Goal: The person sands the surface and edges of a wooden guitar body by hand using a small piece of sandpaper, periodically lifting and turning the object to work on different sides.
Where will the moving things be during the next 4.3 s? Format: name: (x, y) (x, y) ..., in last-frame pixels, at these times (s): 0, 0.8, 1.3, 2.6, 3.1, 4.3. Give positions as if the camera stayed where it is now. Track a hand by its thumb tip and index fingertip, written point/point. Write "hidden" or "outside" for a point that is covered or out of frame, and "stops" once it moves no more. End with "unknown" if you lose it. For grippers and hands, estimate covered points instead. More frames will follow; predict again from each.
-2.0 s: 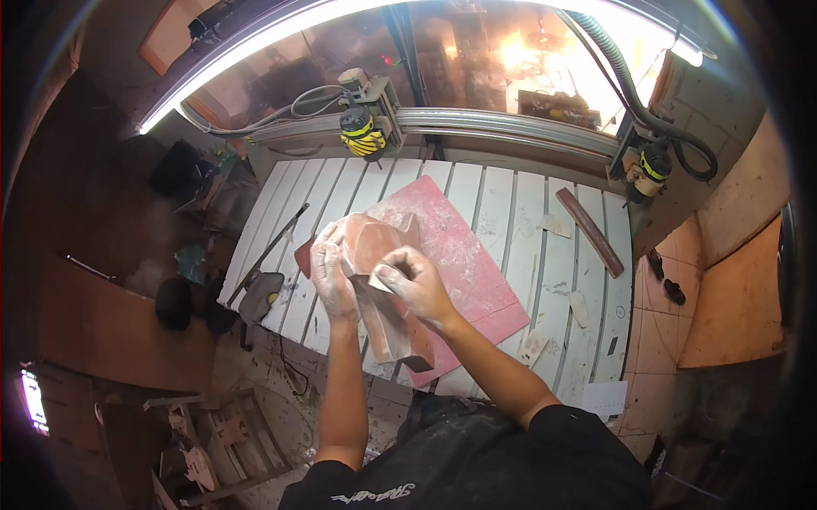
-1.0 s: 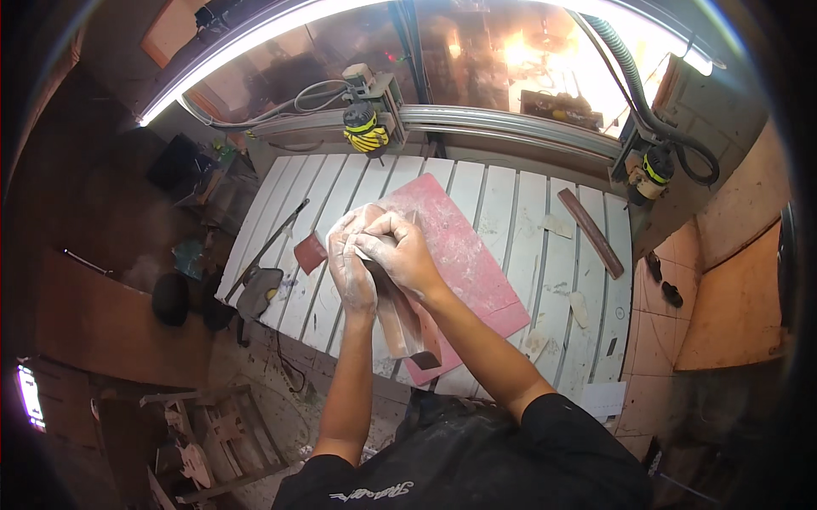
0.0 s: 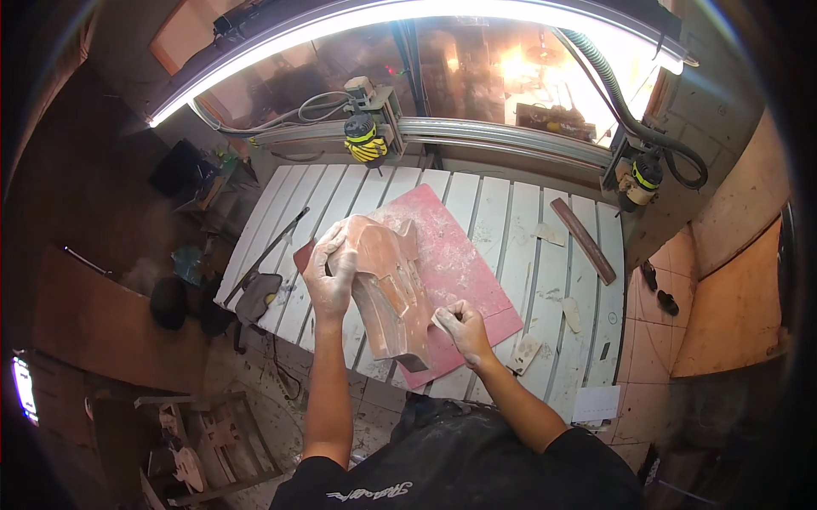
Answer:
wooden guitar body: (387, 288) (385, 282) (364, 248) (387, 300) (392, 300) (395, 297)
small folded piece of sandpaper: (440, 321) (460, 333) (475, 331) (477, 360) (462, 284) (433, 250)
dusty pink mat: (444, 274) (444, 274) (436, 292) (433, 316) stops
left hand: (356, 257)/(342, 233) (424, 338)/(409, 328) (348, 265)/(331, 247) (400, 226)/(393, 229) (407, 236)/(386, 225) (412, 233)/(396, 223)
right hand: (438, 311)/(441, 315) (458, 319)/(465, 323) (471, 323)/(478, 322) (473, 350)/(474, 341) (449, 272)/(451, 273) (423, 242)/(429, 248)

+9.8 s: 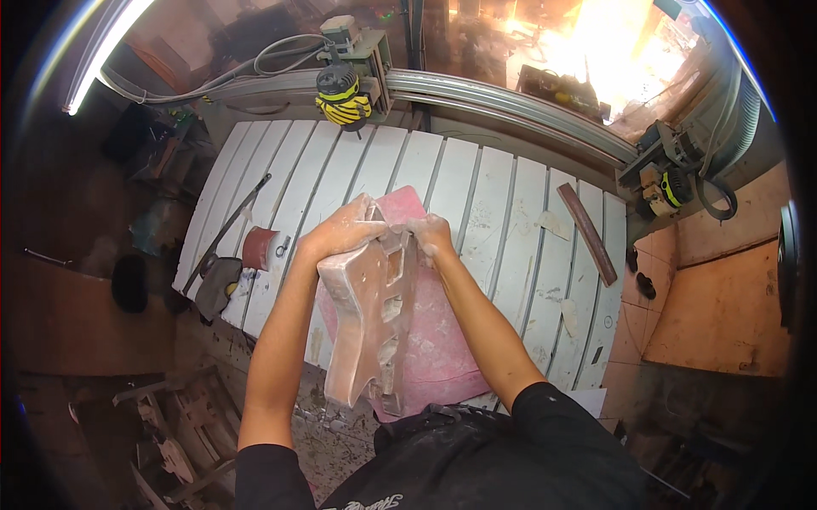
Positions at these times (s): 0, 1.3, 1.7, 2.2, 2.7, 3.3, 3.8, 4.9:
wooden guitar body: (368, 309) (359, 309) (370, 304) (407, 311) (408, 320) stops
small folded piece of sandpaper: (412, 232) (403, 240) (443, 257) (483, 341) (487, 337) (473, 332) stops
left hand: (378, 232)/(371, 216) (345, 343)/(317, 305) (330, 290)/(317, 264) (405, 259)/(399, 253) (422, 260)/(408, 258) stops
right hand: (404, 226)/(409, 232) (394, 232)/(390, 236) (435, 244)/(438, 252) (478, 330)/(476, 338) (486, 334)/(493, 336) (468, 332)/(479, 331) stops

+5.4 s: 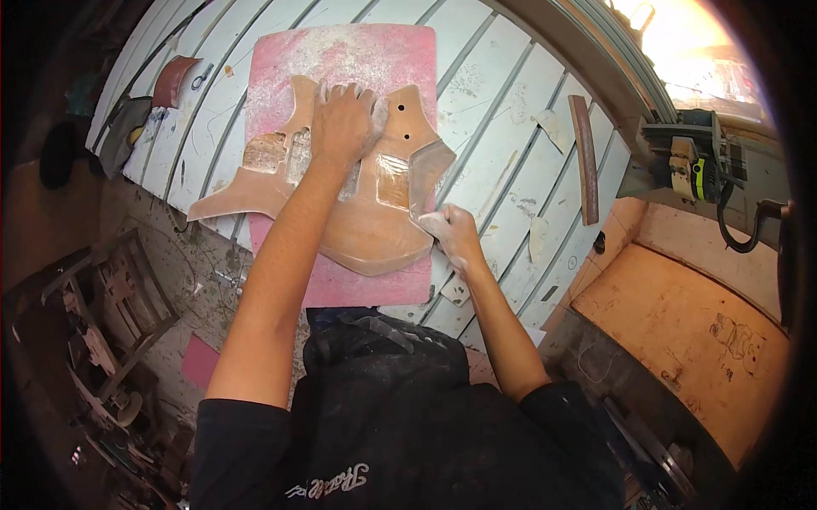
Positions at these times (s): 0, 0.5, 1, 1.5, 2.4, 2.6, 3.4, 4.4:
wooden guitar body: (342, 187) (345, 187) (344, 186) (344, 184) (344, 183) (345, 181) (348, 170) (333, 164)
small folded piece of sandpaper: (425, 222) (426, 207) (422, 202) (423, 216) (431, 161) (439, 150) (507, 162) (442, 246)
left hand: (383, 102)/(368, 98) (385, 102)/(369, 98) (385, 102)/(368, 98) (386, 103)/(368, 100) (387, 100)/(369, 98) (387, 100)/(368, 98) (392, 110)/(380, 88) (432, 235)/(420, 198)
right hand: (420, 218)/(431, 225) (418, 209)/(426, 210) (414, 202)/(427, 202) (414, 210)/(427, 211) (426, 158)/(435, 163) (434, 154)/(442, 156) (500, 152)/(507, 159) (446, 241)/(448, 239)

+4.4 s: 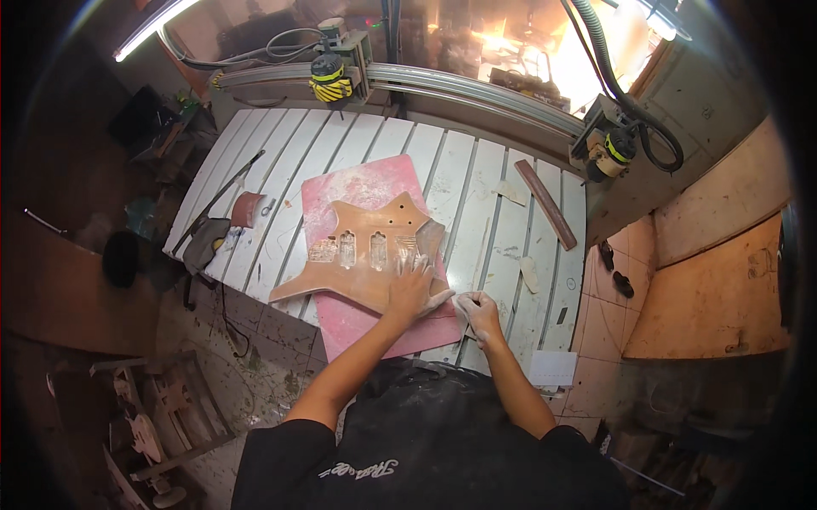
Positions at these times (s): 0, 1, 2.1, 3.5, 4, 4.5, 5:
wooden guitar body: (368, 258) (370, 266) (375, 274) (368, 272) stops
small folded piece of sandpaper: (458, 303) (426, 329) (426, 297) (427, 291) (426, 300) (430, 293) (432, 291)
left hand: (446, 294)/(431, 270) (413, 323)/(410, 323) (389, 249)/(366, 235) stops
right hand: (459, 298)/(461, 298) (423, 325)/(427, 326) (421, 294)/(429, 292) (423, 290)/(431, 283) (420, 297)/(429, 290) stops

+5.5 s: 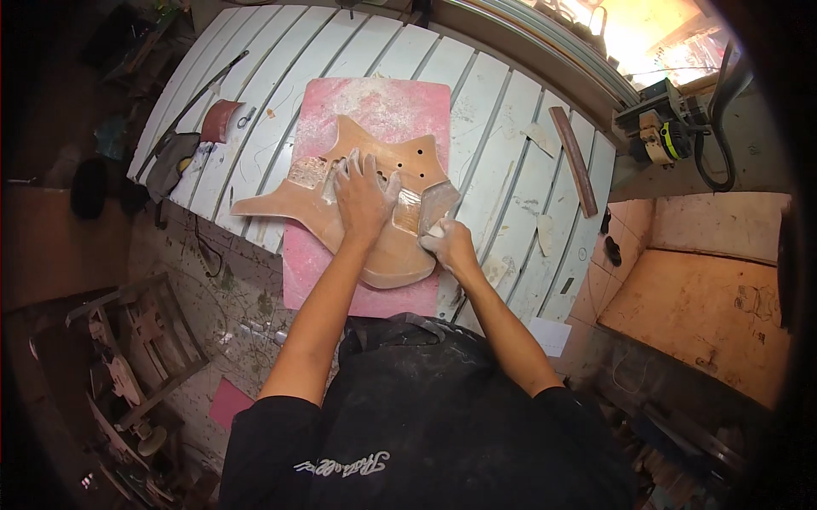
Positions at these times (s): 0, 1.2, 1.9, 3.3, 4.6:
small folded piece of sandpaper: (435, 231) (433, 224) (433, 233) (455, 257) (422, 283)
right hand: (423, 237)/(435, 233) (422, 232)/(433, 231) (421, 235)/(434, 236) (455, 249)/(454, 251) (427, 285)/(426, 273)

